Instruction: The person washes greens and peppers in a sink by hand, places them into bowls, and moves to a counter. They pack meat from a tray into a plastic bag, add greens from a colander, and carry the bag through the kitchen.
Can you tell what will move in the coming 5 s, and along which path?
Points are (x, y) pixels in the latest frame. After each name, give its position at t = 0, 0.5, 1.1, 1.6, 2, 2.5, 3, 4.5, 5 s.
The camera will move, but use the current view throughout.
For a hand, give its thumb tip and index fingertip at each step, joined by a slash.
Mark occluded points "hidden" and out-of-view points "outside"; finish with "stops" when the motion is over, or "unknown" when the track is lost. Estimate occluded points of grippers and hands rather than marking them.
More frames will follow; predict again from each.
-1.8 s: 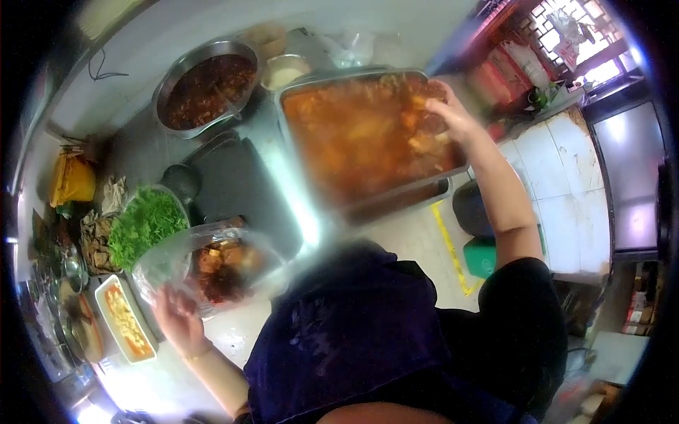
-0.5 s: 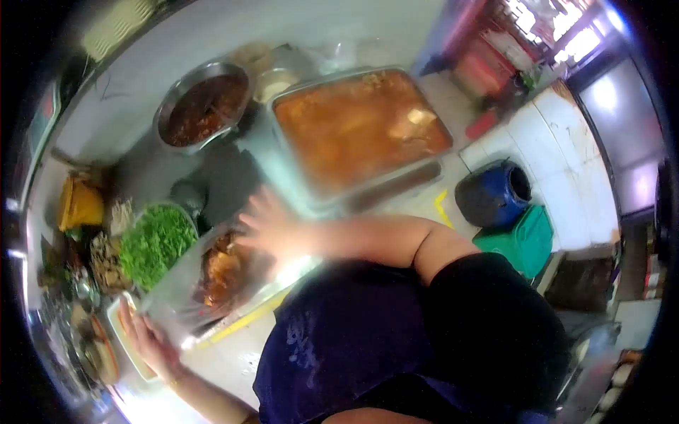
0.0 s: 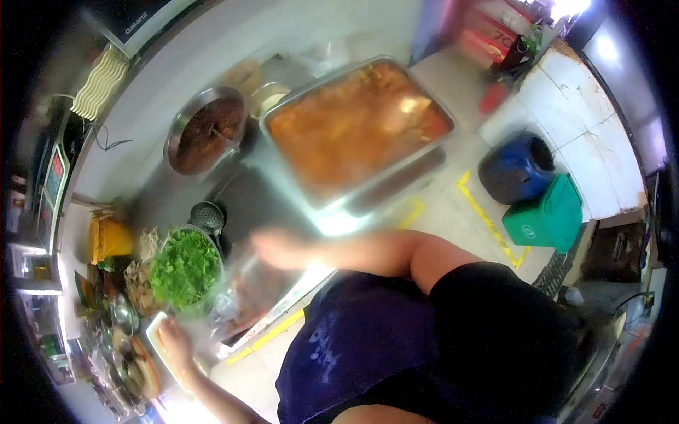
clear plastic bag of meat: (238, 295) (246, 277) (246, 263) (246, 258) (245, 260) (246, 259) (239, 263) (243, 273) (253, 285)
left hand: (169, 324)/(169, 324) (161, 322)/(169, 319) (158, 298)/(155, 273) (172, 284)/(156, 267) (170, 279)/(158, 270) (168, 275)/(163, 266) (179, 281)/(167, 264) (233, 266)/(227, 256) (231, 340)/(244, 341)
right hand: (260, 252)/(262, 250) (347, 114)/(339, 101) (406, 138)/(407, 122) (414, 89)/(414, 78) (400, 92)/(394, 75) (397, 95)/(397, 74) (409, 76)/(397, 74) (219, 248)/(206, 218) (254, 201)/(260, 200)

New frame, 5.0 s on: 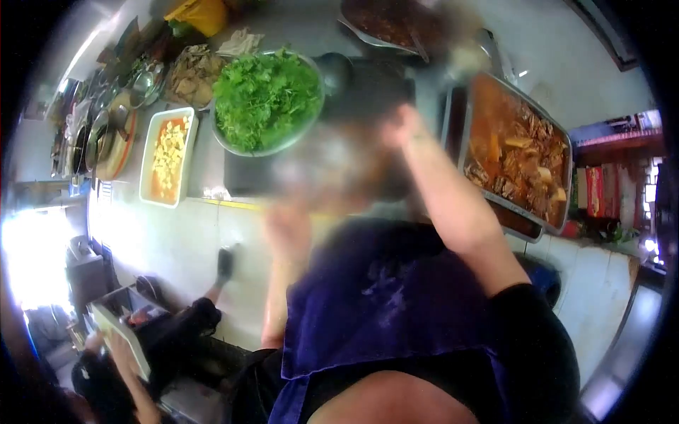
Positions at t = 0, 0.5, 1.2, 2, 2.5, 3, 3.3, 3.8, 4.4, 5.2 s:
clear plastic bag of meat: (334, 170) (347, 174) (309, 168) outside outside outside outside outside outside outside
left hand: (269, 201)/(281, 213) (351, 154)/(347, 144) (263, 188)/(268, 178) (426, 339)/(425, 334) (462, 348)/(459, 345) (505, 413)/(506, 410) (516, 408)/(517, 405) (551, 397)/(550, 396) (561, 410)/(560, 410) (551, 422)/(549, 423)
right hand: (398, 107)/(398, 111) (387, 142)/(387, 105) (339, 172)/(349, 179) outside outside outside outside outside outside outside

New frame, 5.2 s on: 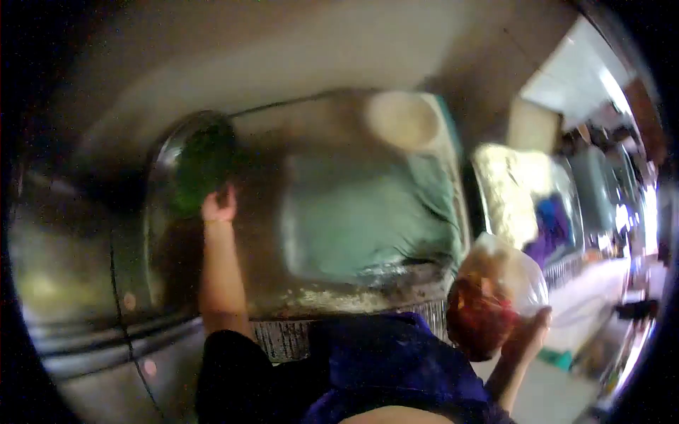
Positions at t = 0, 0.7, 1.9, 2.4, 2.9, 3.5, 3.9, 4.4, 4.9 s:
clear plastic bag of meat: (492, 297) (511, 326) (512, 330) (508, 333) (507, 333) (505, 336) (503, 336) (492, 330) (500, 327)
steel colander of greens: (193, 164) (412, 220) stops
handful of leafy greens: hidden hidden (415, 170) (438, 174) (434, 218) hidden hidden hidden hidden
left hand: (212, 191)/(219, 184) (353, 265)/(360, 254) (414, 179)/(407, 161) (451, 169)/(438, 141) (427, 230)/(438, 190) (428, 230)/(437, 209) (280, 239)/(299, 222) (264, 287)/(237, 280) (272, 272)/(236, 264)
right hand: (551, 311)/(538, 304) (549, 345)/(540, 336) (542, 342)/(532, 346) (541, 344)/(531, 349) (537, 343)/(528, 347) (535, 347)/(524, 350) (534, 344)/(522, 351) (532, 337)/(524, 338) (535, 337)/(525, 342)

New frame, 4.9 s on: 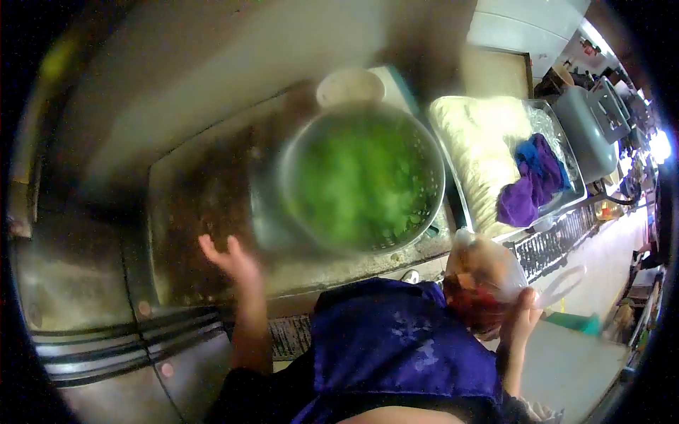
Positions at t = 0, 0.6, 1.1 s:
left hand: (231, 241)/(205, 239) (261, 299)/(249, 299) (357, 289)/(358, 277)
right hand: (530, 292)/(520, 300) (523, 296)/(510, 312) (515, 311)/(498, 324)

